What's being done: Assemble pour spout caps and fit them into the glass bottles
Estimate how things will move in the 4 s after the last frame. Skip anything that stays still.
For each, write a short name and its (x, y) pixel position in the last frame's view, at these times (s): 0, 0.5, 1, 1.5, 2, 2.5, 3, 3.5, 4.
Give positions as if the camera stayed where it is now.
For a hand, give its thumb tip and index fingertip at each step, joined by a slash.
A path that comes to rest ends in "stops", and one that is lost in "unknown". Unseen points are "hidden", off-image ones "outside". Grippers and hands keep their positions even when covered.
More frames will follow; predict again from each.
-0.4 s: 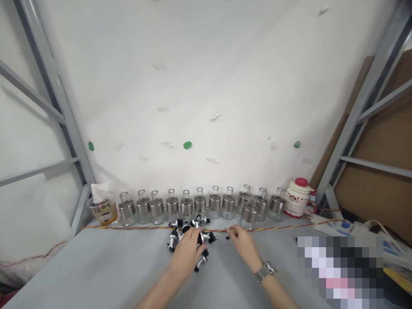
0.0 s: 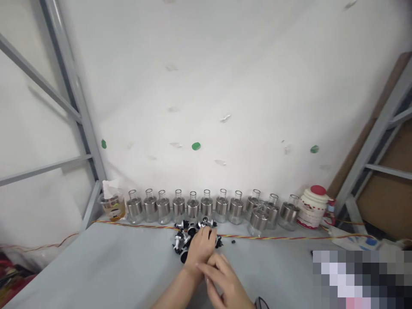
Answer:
thin black tube: hidden hidden hidden hidden (239, 238) (230, 244) hidden hidden hidden
left hand: (210, 240)/(216, 232) (209, 242)/(215, 232) (211, 243)/(215, 229) (220, 248)/(219, 240) (203, 230)/(209, 237) (213, 238)/(211, 244) (217, 246)/(218, 247) (219, 232)/(222, 247) (217, 238)/(219, 244)
right hand: (211, 277)/(197, 264) (212, 280)/(197, 277) (225, 246)/(220, 236) (226, 235)/(227, 251) (231, 235)/(232, 248) (234, 235)/(230, 229) (224, 236)/(227, 254) (227, 244)/(225, 253) (226, 234)/(231, 254)

